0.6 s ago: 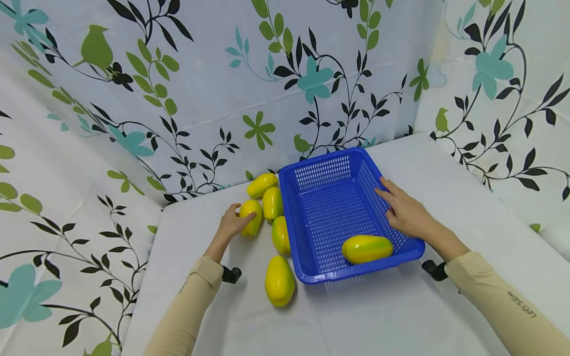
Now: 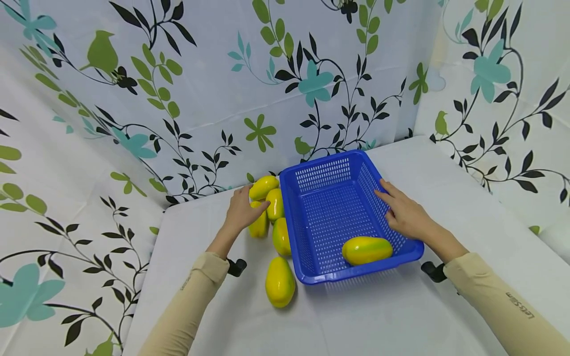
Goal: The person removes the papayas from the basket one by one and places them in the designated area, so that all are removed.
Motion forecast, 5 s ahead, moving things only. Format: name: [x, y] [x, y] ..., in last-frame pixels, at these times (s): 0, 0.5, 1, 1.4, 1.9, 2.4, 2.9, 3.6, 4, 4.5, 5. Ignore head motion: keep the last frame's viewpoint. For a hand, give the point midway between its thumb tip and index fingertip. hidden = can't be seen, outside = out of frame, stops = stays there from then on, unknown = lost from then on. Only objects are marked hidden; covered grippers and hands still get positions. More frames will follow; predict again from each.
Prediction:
yellow papaya: [367, 250] [367, 250] [367, 250] [367, 250] [367, 250] [368, 250] [372, 245] [336, 229] [291, 225] [252, 248] [245, 265]
left hand: [256, 193] [284, 184] [322, 194] [359, 225] [379, 241] [378, 246] [379, 239] [338, 224] [290, 219] [251, 239] [242, 253]

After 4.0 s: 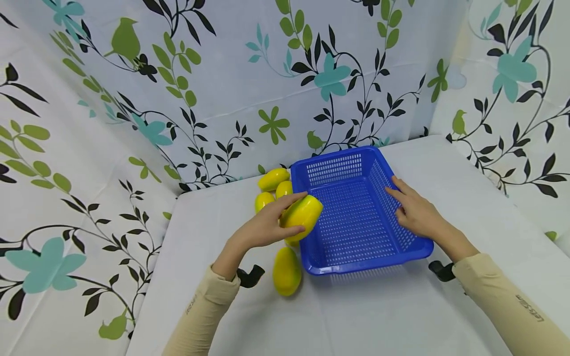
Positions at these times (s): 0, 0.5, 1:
yellow papaya: [302, 218] [263, 238] [254, 255]
left hand: [301, 211] [262, 229] [252, 243]

